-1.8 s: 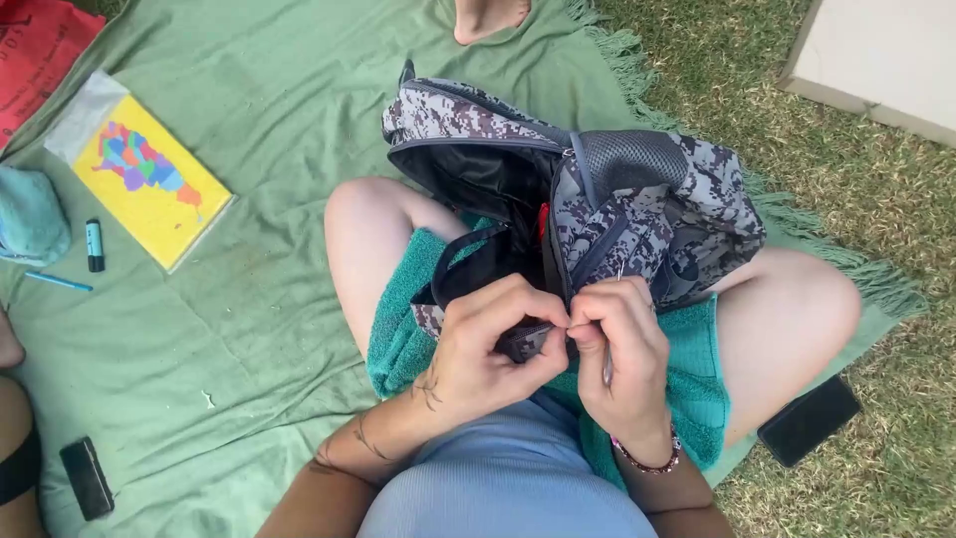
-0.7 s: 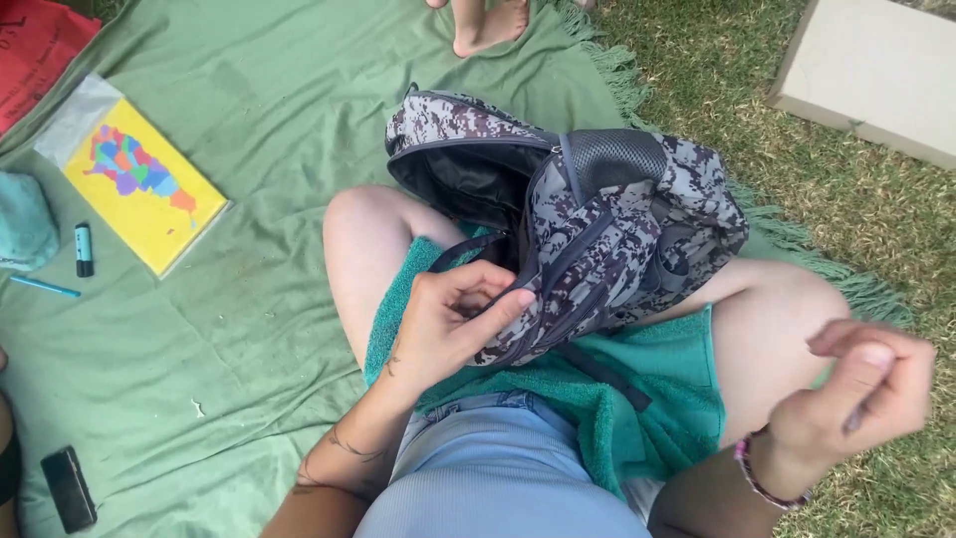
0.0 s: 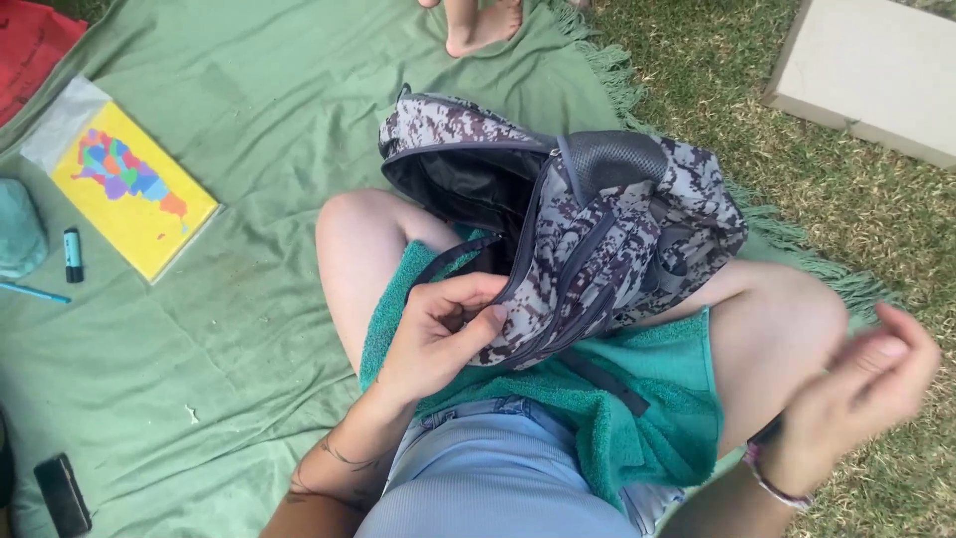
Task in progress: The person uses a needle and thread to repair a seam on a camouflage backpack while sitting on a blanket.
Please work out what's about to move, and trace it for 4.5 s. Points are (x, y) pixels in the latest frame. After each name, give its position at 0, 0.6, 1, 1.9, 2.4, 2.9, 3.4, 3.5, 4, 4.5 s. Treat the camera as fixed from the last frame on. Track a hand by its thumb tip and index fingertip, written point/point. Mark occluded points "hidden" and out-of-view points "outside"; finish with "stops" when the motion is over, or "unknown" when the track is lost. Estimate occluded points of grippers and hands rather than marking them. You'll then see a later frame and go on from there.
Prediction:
camouflage backpack: (565, 221) (545, 202) (547, 198) (540, 201) (550, 213) (551, 218) stops
red-handled seam ripper: (733, 371) (617, 339) (605, 336) (587, 333) (561, 371) (560, 373) (577, 305) (587, 303) (605, 303) (595, 304)
left hand: (510, 307)/(535, 296) (517, 307)/(540, 279) (529, 315)/(550, 282) (497, 292)/(506, 300) (531, 273)/(530, 256) (511, 268)/(517, 248) (533, 278)/(527, 266) (528, 276)/(525, 261) (510, 268)/(508, 241) (528, 276)/(511, 253)
right hand: (902, 340)/(875, 310) (558, 291)/(564, 284) (564, 279)/(563, 278) (519, 335)/(554, 301) (496, 357)/(518, 345) (504, 377)/(511, 349) (515, 296)/(547, 299) (541, 287)/(552, 301) (583, 275)/(575, 290) (571, 280)/(566, 294)

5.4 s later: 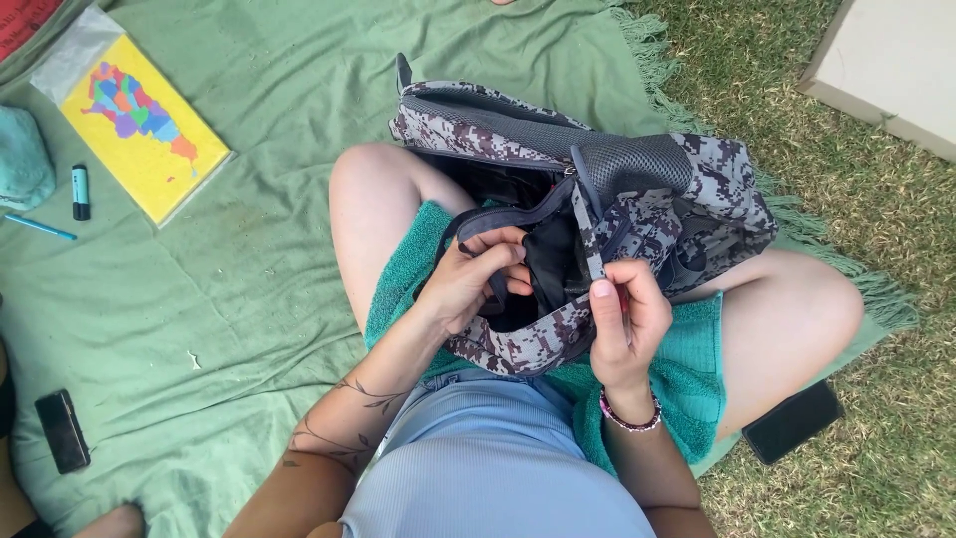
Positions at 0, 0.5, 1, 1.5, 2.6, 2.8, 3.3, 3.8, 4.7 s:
camouflage backpack: (580, 217) (577, 221) (574, 232) (576, 231) (584, 227) (584, 223) (589, 214) (604, 223) (585, 203)
red-handled seam ripper: (624, 308) (617, 311) (619, 320) (621, 318) (615, 310) (613, 312) (656, 321) hidden hidden
left hand: (521, 252)/(531, 245) (551, 249)/(539, 262) (528, 269)/(528, 275) (507, 263)/(508, 285) (404, 242)/(414, 268) (501, 282)/(521, 294) (578, 319)/(586, 320) (560, 310)/(556, 289) (497, 265)/(475, 264)
right hand: (604, 280)/(596, 293) (594, 283)/(586, 296) (592, 296)/(588, 311) (593, 297)/(588, 311) (591, 288)/(586, 305) (578, 284)/(580, 295) (595, 275)/(586, 282) unknown

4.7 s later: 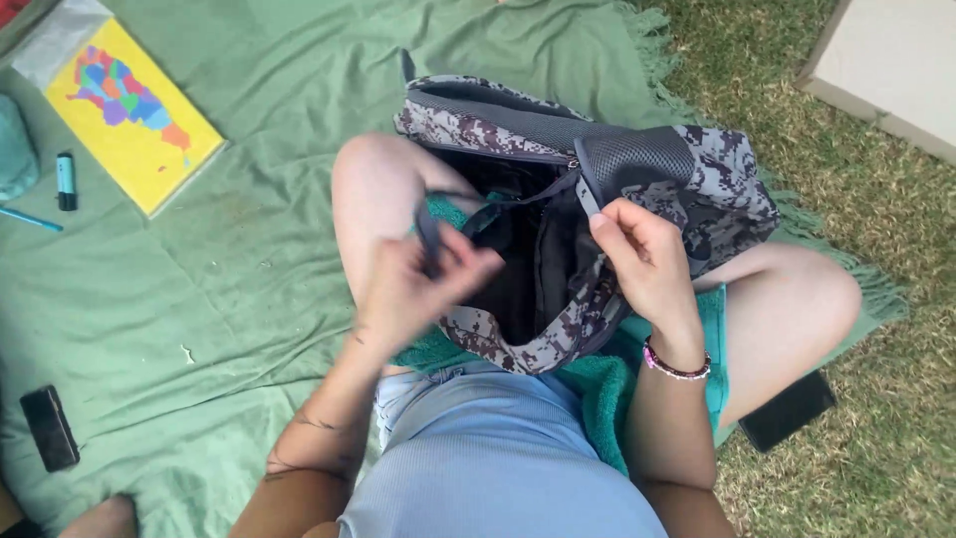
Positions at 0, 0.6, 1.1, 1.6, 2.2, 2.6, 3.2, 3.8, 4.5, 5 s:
red-handled seam ripper: hidden (628, 254) (634, 264) (627, 263) (609, 267) (608, 268) (613, 270) (599, 282) (605, 259) (612, 273)
left hand: (495, 268)/(474, 267) (597, 219)/(552, 210) (573, 198)/(563, 183) (537, 182)/(552, 201) (562, 204)/(562, 170) (542, 201)/(544, 165) (530, 211)/(532, 190) (551, 231)/(553, 198) (552, 243)/(549, 220) (546, 238)/(537, 219)
right hand: (594, 215)/(598, 250) (604, 218)/(603, 244) (610, 229)/(604, 253) (605, 226)/(593, 253) (579, 241)/(583, 261) (581, 237)/(583, 259) (587, 242)/(586, 262) (568, 238)/(565, 217) (576, 230)/(575, 237) (569, 234)/(567, 230)

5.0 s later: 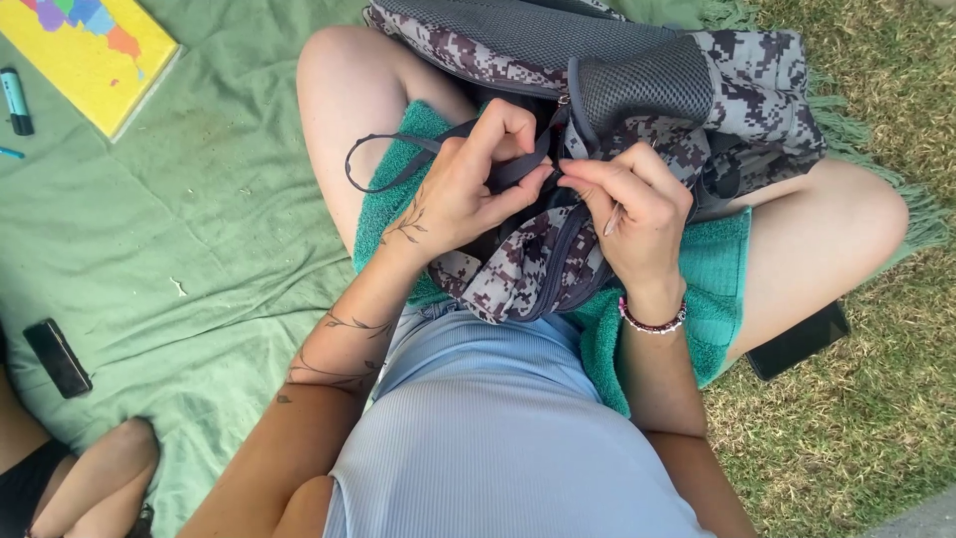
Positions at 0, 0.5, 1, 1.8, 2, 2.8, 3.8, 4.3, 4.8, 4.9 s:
camouflage backpack: (589, 127) (587, 127) (588, 130) (593, 134) (594, 133) (607, 132) (630, 146) (652, 146) (631, 148) (636, 148)
red-handled seam ripper: (617, 212) (611, 211) (625, 197) (645, 178) (644, 188) (641, 221) hidden hidden (692, 242) (694, 250)
left hand: (540, 172)/(527, 149) (540, 174)/(525, 156) (542, 172)/(528, 157) (527, 165)/(533, 153) (580, 159)/(601, 109) (627, 154)/(636, 124) (621, 146)/(637, 120) (648, 127)/(660, 102) (647, 130)/(655, 114) (664, 141)/(661, 137)
right hand: (567, 166)/(565, 161) (562, 171)/(560, 164) (596, 157)/(595, 160) (623, 154)/(616, 157) (612, 161)/(611, 162) (616, 166)/(639, 184) outside (949, 409)/(919, 417) (628, 207)/(651, 195) (644, 203)/(654, 193)

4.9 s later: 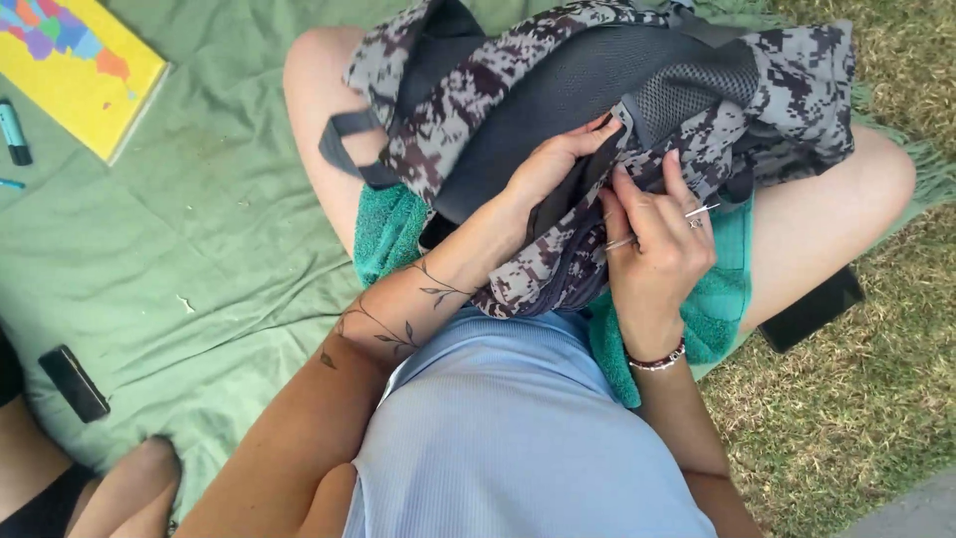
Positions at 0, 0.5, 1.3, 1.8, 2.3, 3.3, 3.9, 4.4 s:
camouflage backpack: (597, 131) (589, 156) (572, 160) (572, 156) (497, 72) (531, 154) (530, 143) (507, 158)
red-handled seam ripper: (657, 229) (826, 274) (815, 182) (758, 233) (744, 238) (717, 248) (666, 252) (727, 281)
left hand: (627, 123)/(626, 119) (628, 170)/(628, 145) (581, 317)/(581, 294) (537, 115)/(594, 107) outside/(549, 39) (612, 251)/(619, 240) (614, 223)/(581, 257) (567, 199)/(582, 212)
right hand: (606, 186)/(613, 174) (799, 191)/(805, 200) (700, 173)/(702, 142) (706, 196)/(706, 170) (653, 354)/(676, 311) (656, 217)/(679, 217) (583, 236)/(649, 251) (702, 236)/(704, 284)

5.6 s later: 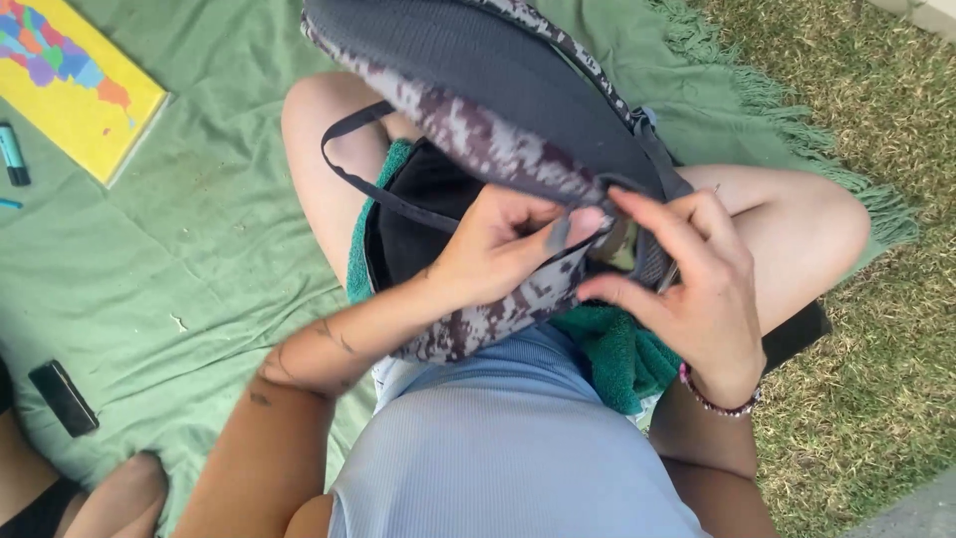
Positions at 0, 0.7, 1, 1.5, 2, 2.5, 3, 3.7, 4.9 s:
camouflage backpack: (508, 172) (513, 205) (504, 207) (494, 221) (479, 227) (466, 221) (470, 214) (467, 220) (486, 212)
red-handled seam ripper: hidden (745, 336) (701, 324) (700, 202) (438, 189) (648, 197) (677, 223) (661, 198) (726, 268)
left hand: (590, 219)/(563, 265) (642, 259)/(687, 322) (611, 345)/(598, 327) (588, 318)/(593, 284) (607, 350)/(612, 258) (553, 303)/(534, 326) (509, 281)/(540, 284) (544, 294)/(559, 274) (520, 256)/(501, 286)
right hand: (580, 289)/(621, 190) (659, 342)/(714, 321) (593, 356)/(654, 274) (615, 281)/(600, 253) (431, 244)/(464, 260) (565, 341)/(558, 263) (617, 318)/(639, 293) (566, 320)/(600, 268) (617, 324)/(638, 306)

